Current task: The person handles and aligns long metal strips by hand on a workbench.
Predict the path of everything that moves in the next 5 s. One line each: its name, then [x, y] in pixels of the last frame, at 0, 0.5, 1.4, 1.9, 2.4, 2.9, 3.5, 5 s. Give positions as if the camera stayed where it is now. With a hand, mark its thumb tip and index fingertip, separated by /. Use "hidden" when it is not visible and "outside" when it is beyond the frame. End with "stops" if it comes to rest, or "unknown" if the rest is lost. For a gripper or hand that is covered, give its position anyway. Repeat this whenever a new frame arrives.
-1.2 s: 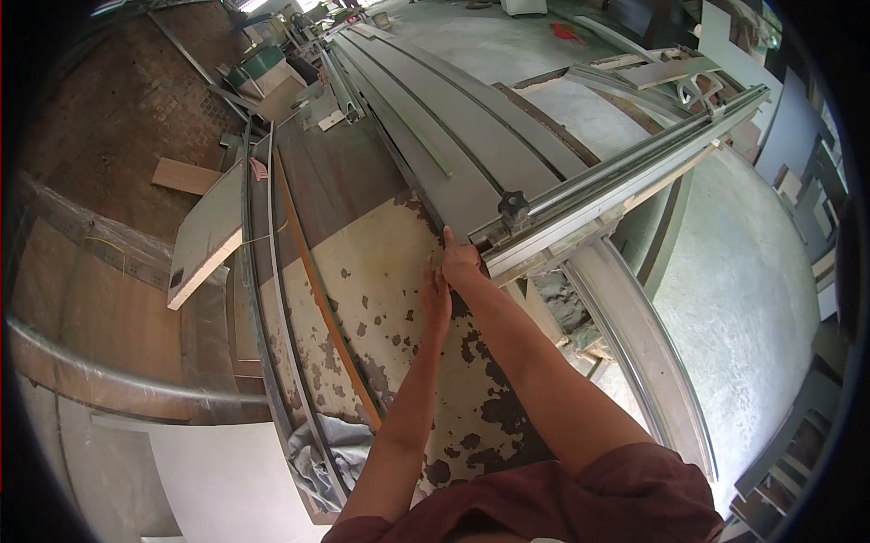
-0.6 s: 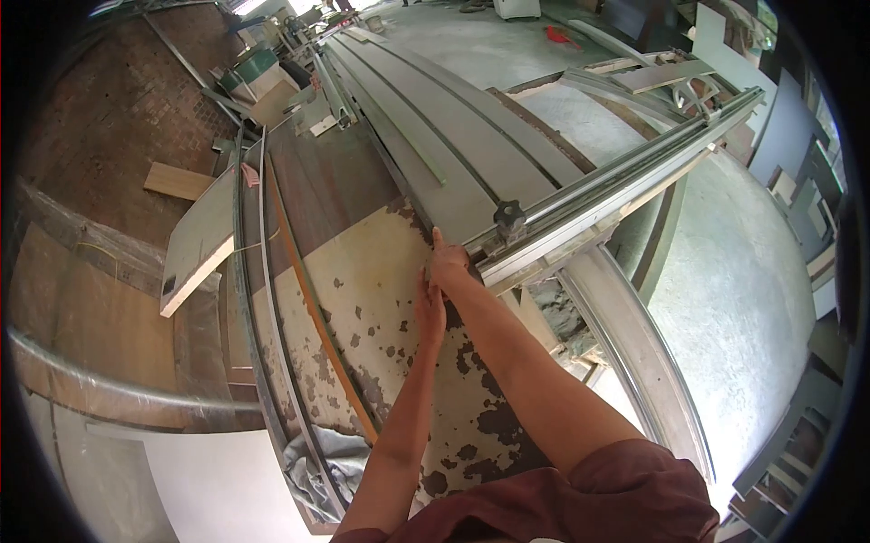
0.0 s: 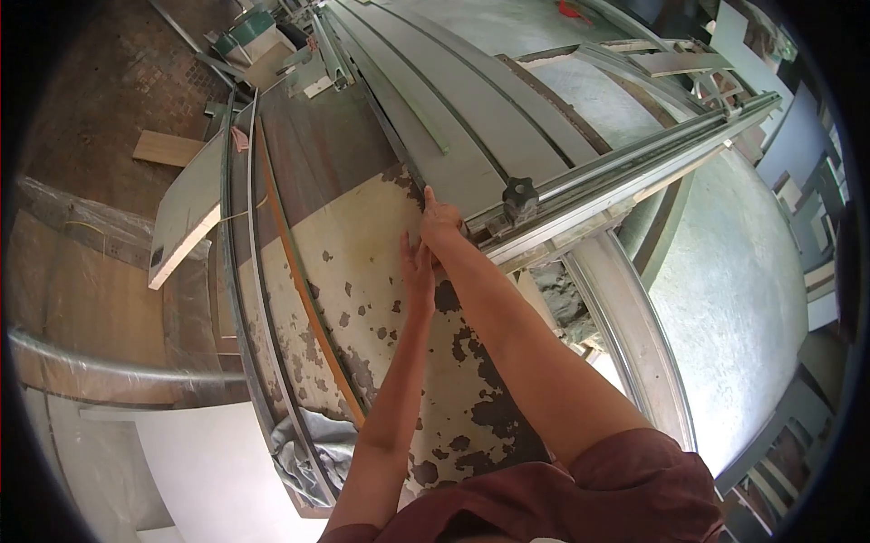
long dark gray metal strip: [383, 122] [377, 113] [380, 104] [375, 105] [366, 100] [370, 112] [359, 120] outside
left hand: [425, 242]/[407, 234] [412, 217]/[395, 209] [427, 138]/[397, 131] [418, 132]/[388, 127] [386, 113]/[374, 111] [385, 158]/[371, 152] [394, 164]/[371, 159] outside
right hand: [428, 238]/[433, 188] [420, 217]/[424, 171] [411, 194]/[414, 189] [409, 186]/[406, 176] [392, 167]/[392, 133] [391, 145]/[386, 120] [389, 131]/[387, 116] [467, 500]/[437, 479]

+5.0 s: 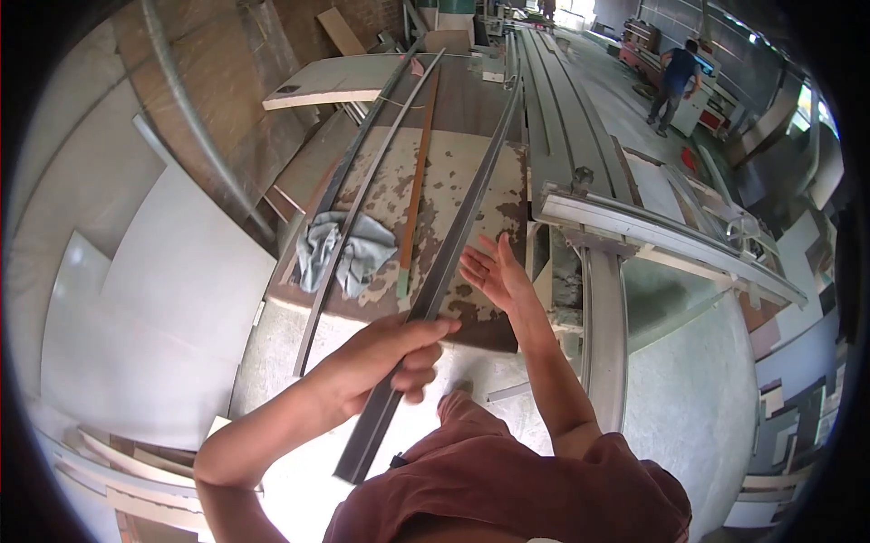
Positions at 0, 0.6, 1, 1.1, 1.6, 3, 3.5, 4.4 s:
long dark gray metal strip: [476, 197] [426, 317] [438, 357] [446, 368] [426, 325] [380, 221] [371, 236] [374, 247]
left hand: [444, 322]/[456, 332] outside outside outside [359, 540]/[351, 535] [341, 382]/[322, 380] [333, 342]/[307, 335] [317, 346]/[306, 341]
right hand: [503, 237]/[477, 240] [460, 309]/[432, 326] [418, 384]/[420, 392] [425, 389]/[427, 395] [397, 350]/[400, 354] [391, 169]/[390, 185] [400, 188]/[393, 193] [404, 253]/[397, 255]

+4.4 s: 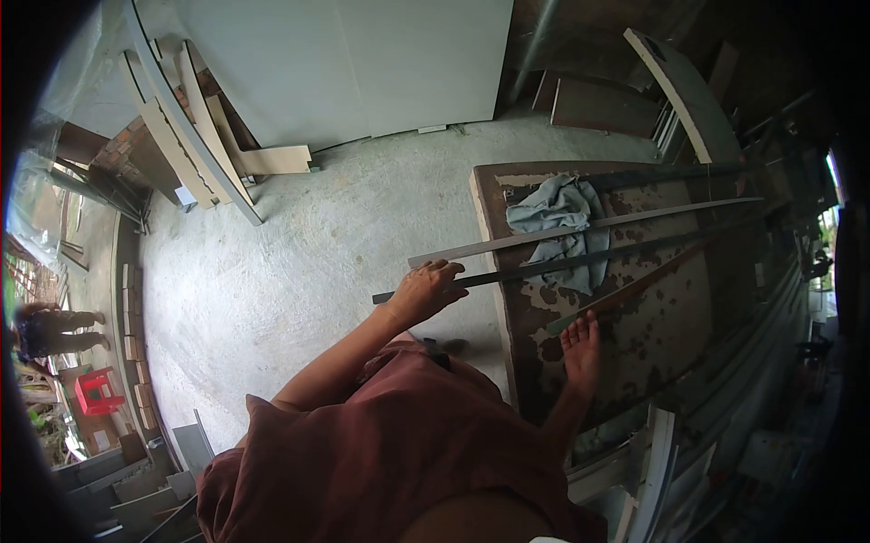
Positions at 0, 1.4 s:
right hand: [596, 325]/[590, 313] [562, 315]/[562, 311]

